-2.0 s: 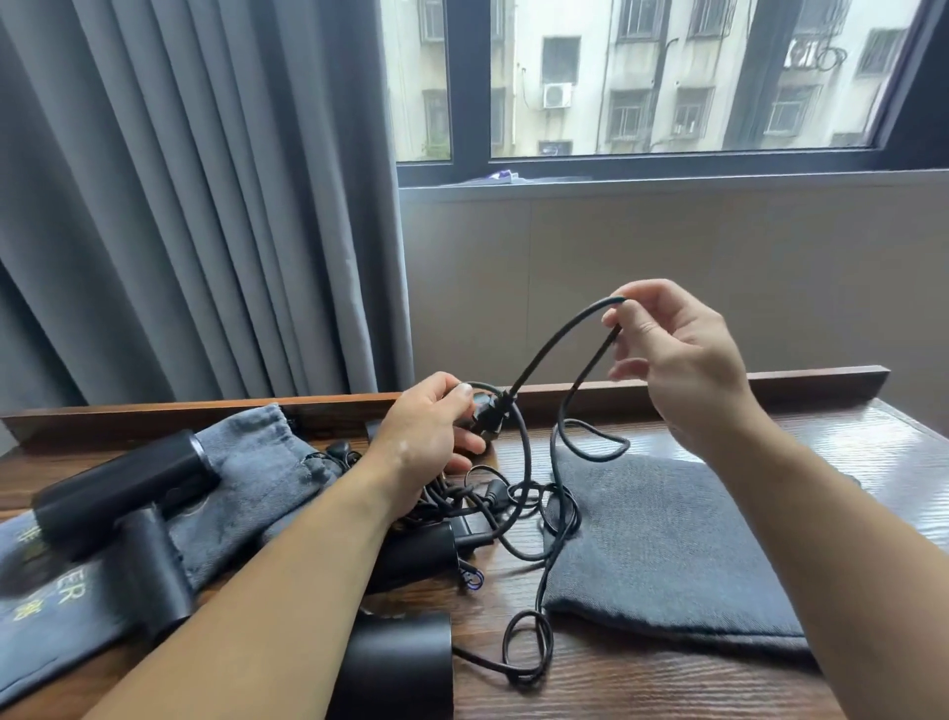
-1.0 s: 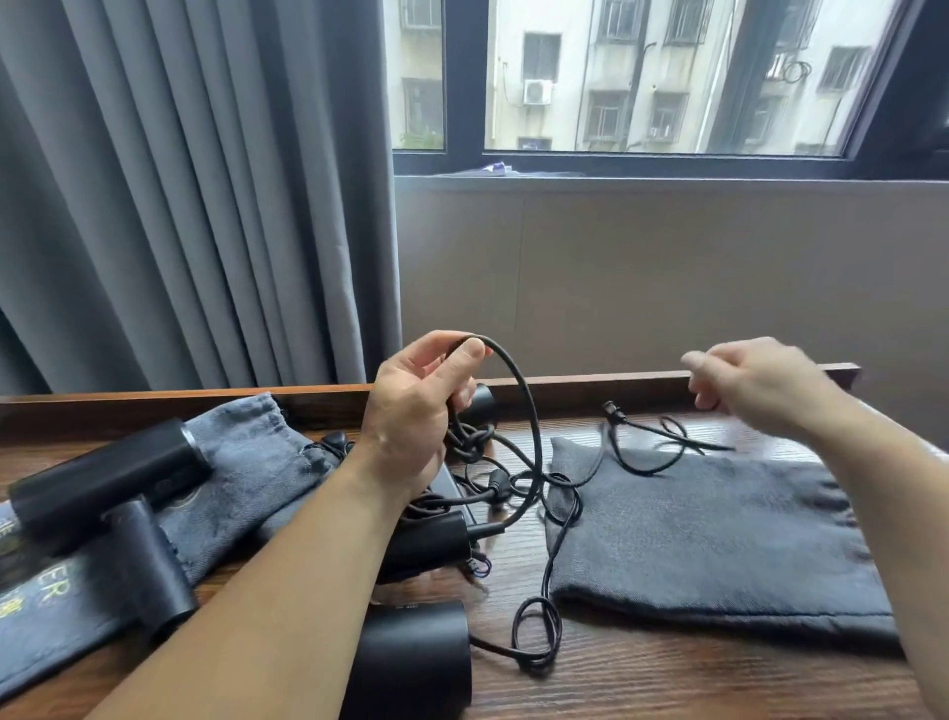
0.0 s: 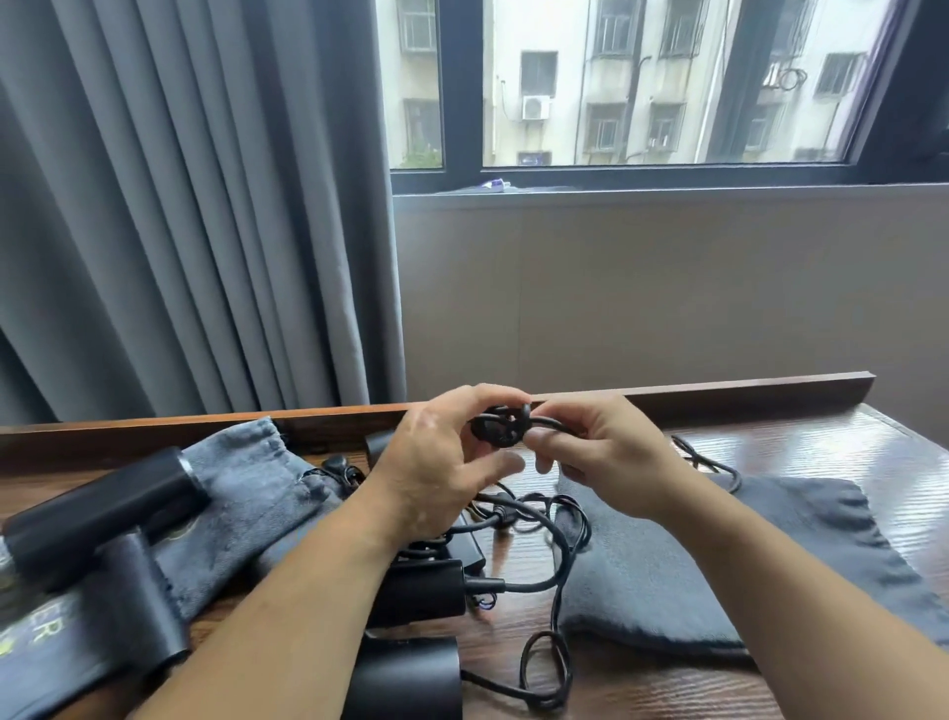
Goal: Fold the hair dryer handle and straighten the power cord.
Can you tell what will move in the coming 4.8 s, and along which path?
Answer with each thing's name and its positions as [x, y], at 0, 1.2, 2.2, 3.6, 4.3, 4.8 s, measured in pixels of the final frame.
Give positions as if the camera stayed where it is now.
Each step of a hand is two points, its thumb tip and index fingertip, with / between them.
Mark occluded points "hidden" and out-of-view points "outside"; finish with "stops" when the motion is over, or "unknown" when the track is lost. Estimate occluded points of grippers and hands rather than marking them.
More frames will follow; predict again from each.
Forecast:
black power cord with plug: [516, 430] [525, 463] [539, 481] [555, 477] [549, 472] [543, 469]
left hand: [519, 460]/[529, 395] [530, 445]/[531, 441] [528, 440]/[546, 435] [539, 460]/[554, 430] [441, 408]/[438, 390] [540, 466]/[545, 420]
right hand: [525, 436]/[527, 453] [545, 456]/[542, 435] [548, 451]/[553, 456] [551, 432]/[554, 437] [564, 440]/[573, 446] [544, 432]/[552, 438]

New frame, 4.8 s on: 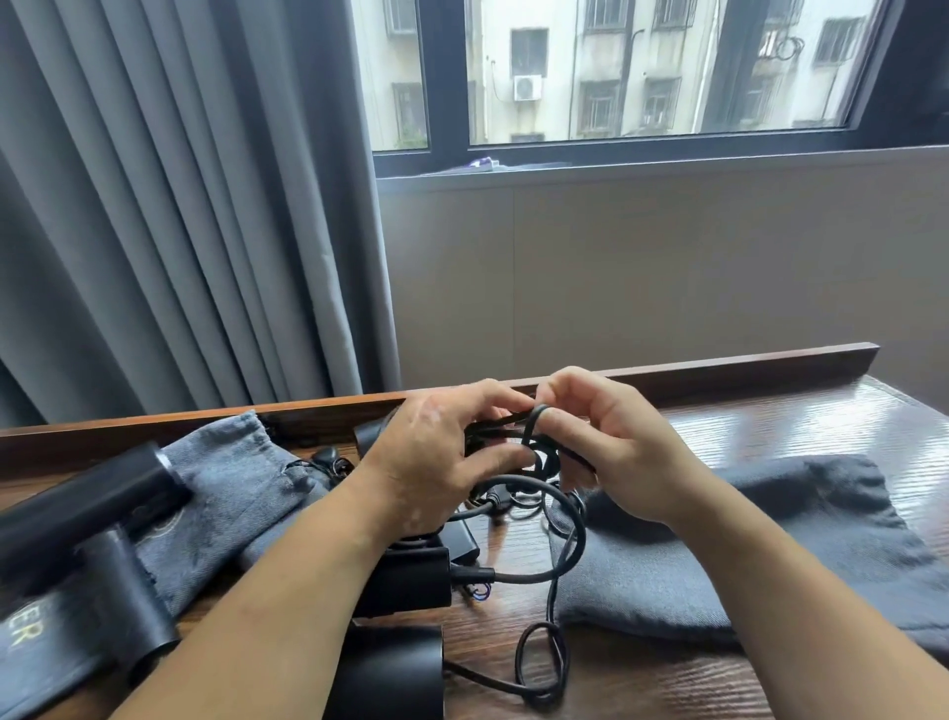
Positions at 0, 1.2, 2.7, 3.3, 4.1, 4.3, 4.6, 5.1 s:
black power cord with plug: [534, 453] [542, 446] [543, 459] [554, 446] [557, 360] [550, 287] [519, 281] [497, 308]
left hand: [530, 449]/[534, 402] [485, 385]/[489, 398] [520, 432]/[540, 427] [436, 360]/[448, 380] [466, 315]/[478, 338] [435, 249]/[442, 276] [427, 282]/[467, 287] [452, 319]/[465, 355]
right hand: [534, 414]/[542, 421] [563, 415]/[567, 416] [563, 418]/[564, 419] [602, 389]/[595, 389] [575, 282]/[570, 284] [600, 224]/[557, 215] [545, 261]/[522, 240] [490, 305]/[485, 252]

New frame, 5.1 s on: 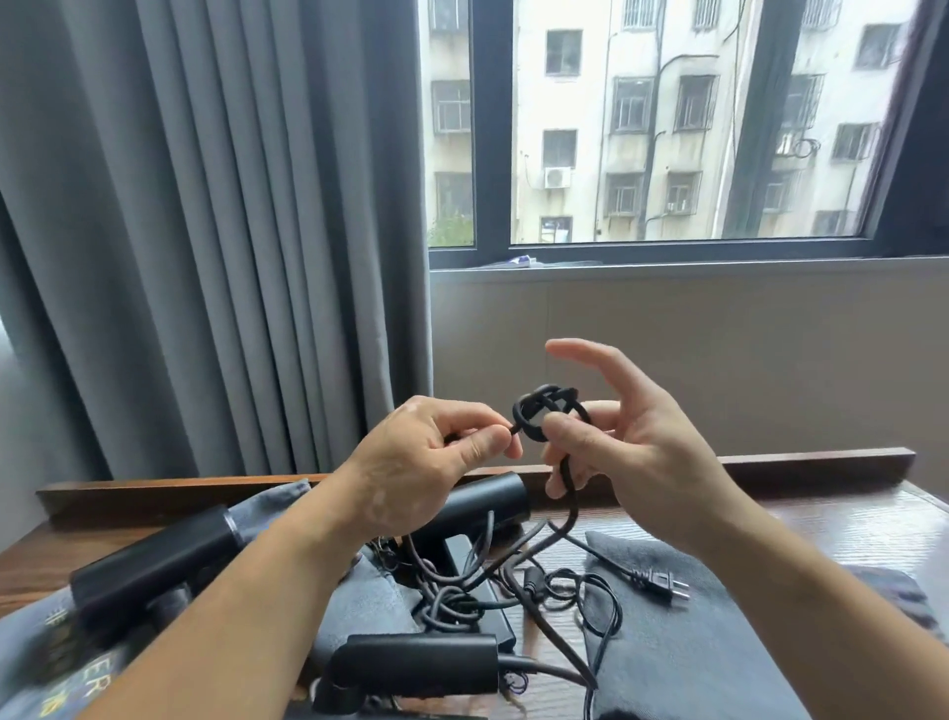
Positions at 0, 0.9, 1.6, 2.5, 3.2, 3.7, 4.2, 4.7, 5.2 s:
black power cord with plug: [549, 419] [526, 503] [523, 480] [523, 495] [530, 485] [552, 492] [527, 508] [536, 494] [531, 514]
left hand: [508, 424]/[518, 455] [518, 472]/[508, 510] [501, 439]/[510, 474] [505, 456]/[497, 487] [493, 446]/[493, 470] [517, 448]/[511, 478] [508, 457]/[500, 488] [501, 446]/[496, 475] [493, 440]/[482, 469]
right hand: [546, 421]/[540, 373] [517, 505]/[506, 492] [561, 468]/[545, 478] [549, 478]/[545, 469] [615, 455]/[604, 459] [688, 424]/[662, 446] [535, 499]/[529, 494] [758, 398]/[748, 413] [583, 509]/[527, 490]

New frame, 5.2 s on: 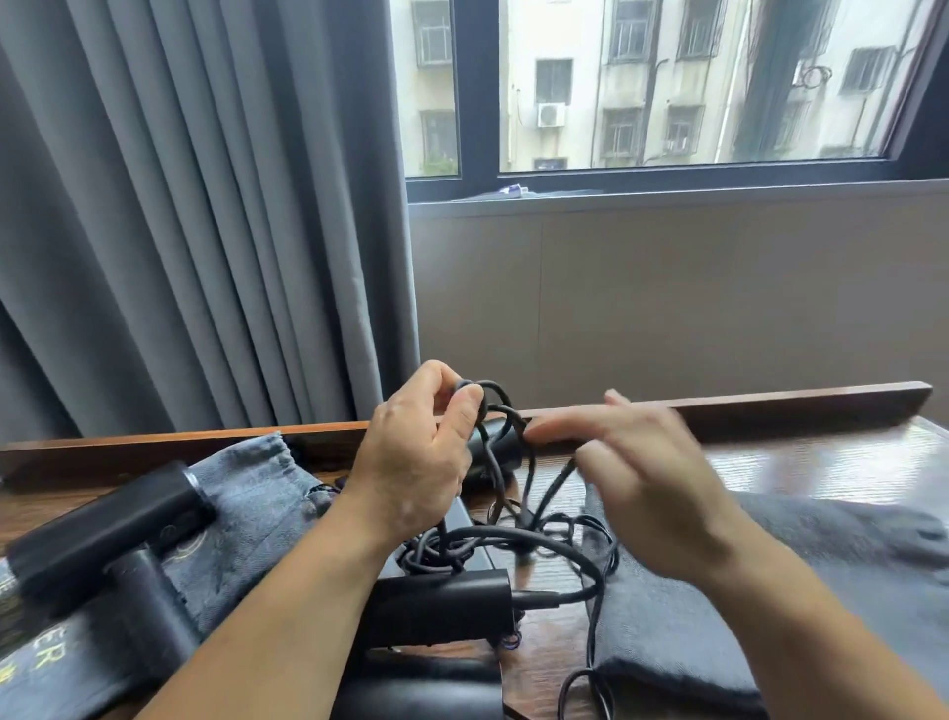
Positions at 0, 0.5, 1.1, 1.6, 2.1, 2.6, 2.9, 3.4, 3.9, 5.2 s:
black power cord with plug: [522, 460] [525, 458] [524, 472] [572, 503] [558, 535] [564, 519] [557, 522] [558, 524] [546, 507] [535, 462]
left hand: [477, 379]/[465, 412] [473, 379]/[476, 411] [503, 401]/[492, 434] [442, 381]/[451, 407] [486, 419]/[506, 421] [497, 423]/[523, 409] [503, 428]/[523, 412] [513, 438]/[535, 416] [476, 386]/[483, 372] [461, 368]/[471, 373]
right hand: [582, 453]/[516, 434] [594, 362]/[579, 361] [533, 440]/[536, 373] [693, 344]/[677, 364] [594, 410]/[585, 389] [547, 425]/[545, 430] [528, 438]/[548, 413] [531, 436]/[536, 419] [532, 432]/[543, 429] [524, 365]/[533, 365]

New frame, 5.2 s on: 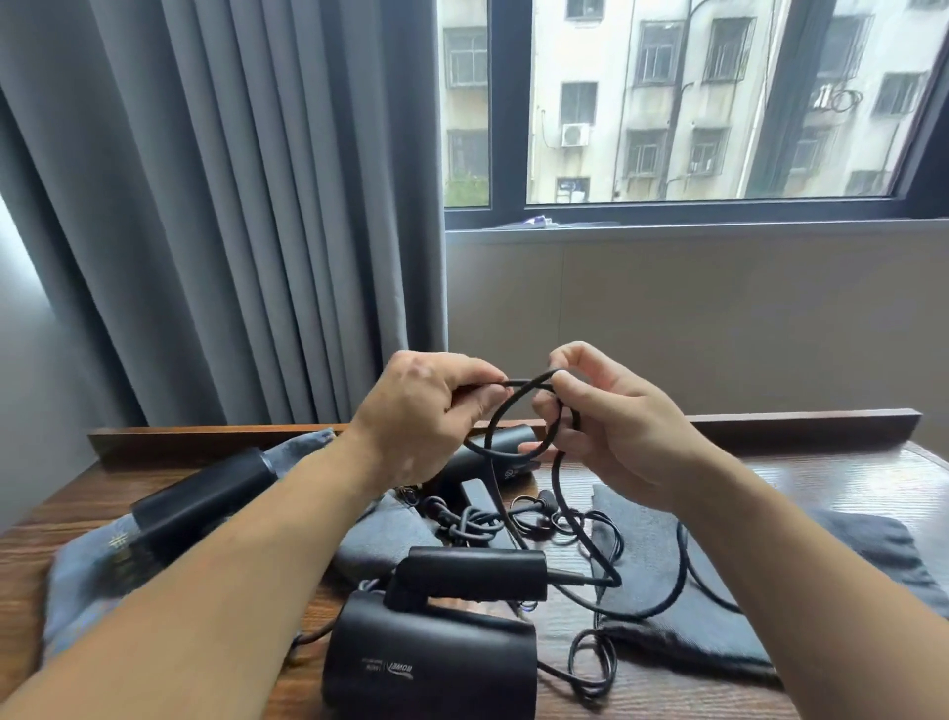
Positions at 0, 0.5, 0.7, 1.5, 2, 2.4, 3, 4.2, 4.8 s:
black power cord with plug: [555, 453] [528, 466] [534, 470] [555, 498] [595, 490] [602, 501] [565, 507] [638, 458] [600, 530]
left hand: [500, 379]/[507, 384] [405, 411]/[443, 355] [476, 409]/[518, 384] [500, 419]/[505, 417] [490, 429]/[463, 472] [516, 440]/[490, 472] [548, 438]/[523, 462] [539, 466]/[520, 488] [537, 444]/[527, 476]
right hand: [549, 378]/[556, 379] [529, 422]/[539, 425] [523, 417]/[535, 421] [548, 437]/[552, 450] [587, 414]/[603, 385] [574, 376]/[565, 383] [558, 425]/[527, 416] [671, 279]/[664, 305] [531, 454]/[520, 430]

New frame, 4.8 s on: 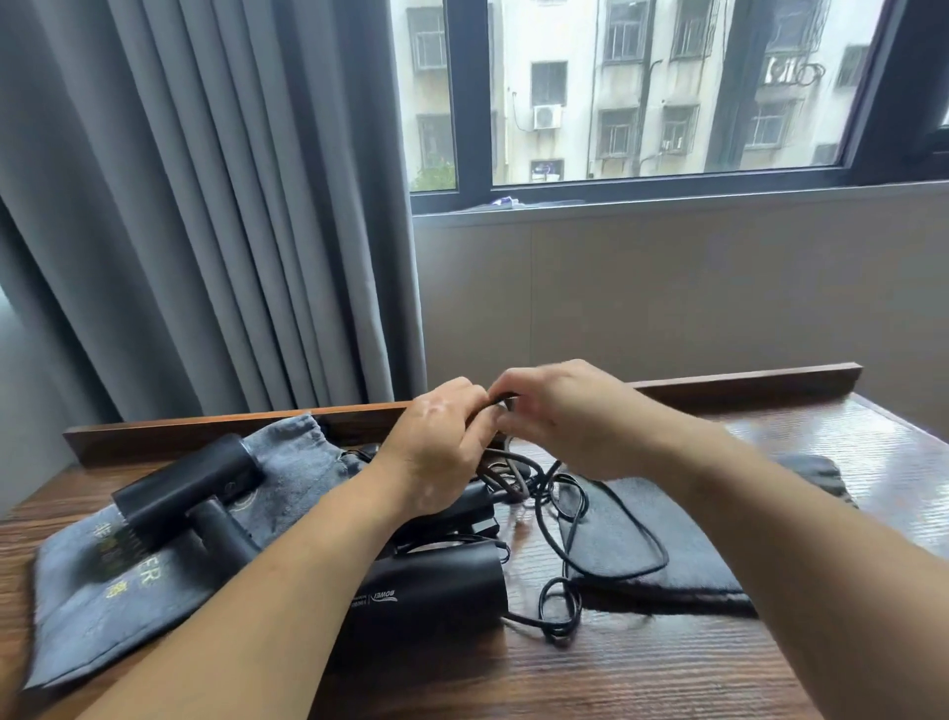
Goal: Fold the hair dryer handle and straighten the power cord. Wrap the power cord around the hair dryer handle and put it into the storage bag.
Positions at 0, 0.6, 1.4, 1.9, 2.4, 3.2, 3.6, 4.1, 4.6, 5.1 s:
black folding hair dryer: [420, 578] [420, 578] [420, 578] [433, 577] [393, 497] [415, 485] [446, 490] [376, 425] [398, 432] [407, 530]
black power cord with plug: [556, 478] [581, 444] [627, 526] [707, 508] [595, 442] [582, 503] [574, 516] [461, 555] [530, 573] [562, 478]
left hand: [500, 407]/[490, 437] [509, 408]/[497, 430] [456, 417]/[455, 391] [449, 660]/[407, 483] [389, 582]/[385, 445] [404, 462]/[471, 477] [463, 457]/[436, 402] [373, 389]/[356, 382] [376, 402]/[393, 377] [413, 525]/[445, 433]
right hand: [492, 415]/[483, 395] [646, 336]/[629, 350] [660, 437]/[680, 452] [474, 527]/[445, 461] [576, 373]/[581, 434] [501, 342]/[506, 346] [507, 338]/[516, 375] [415, 457]/[419, 469] [422, 515]/[448, 558] [501, 452]/[536, 435]

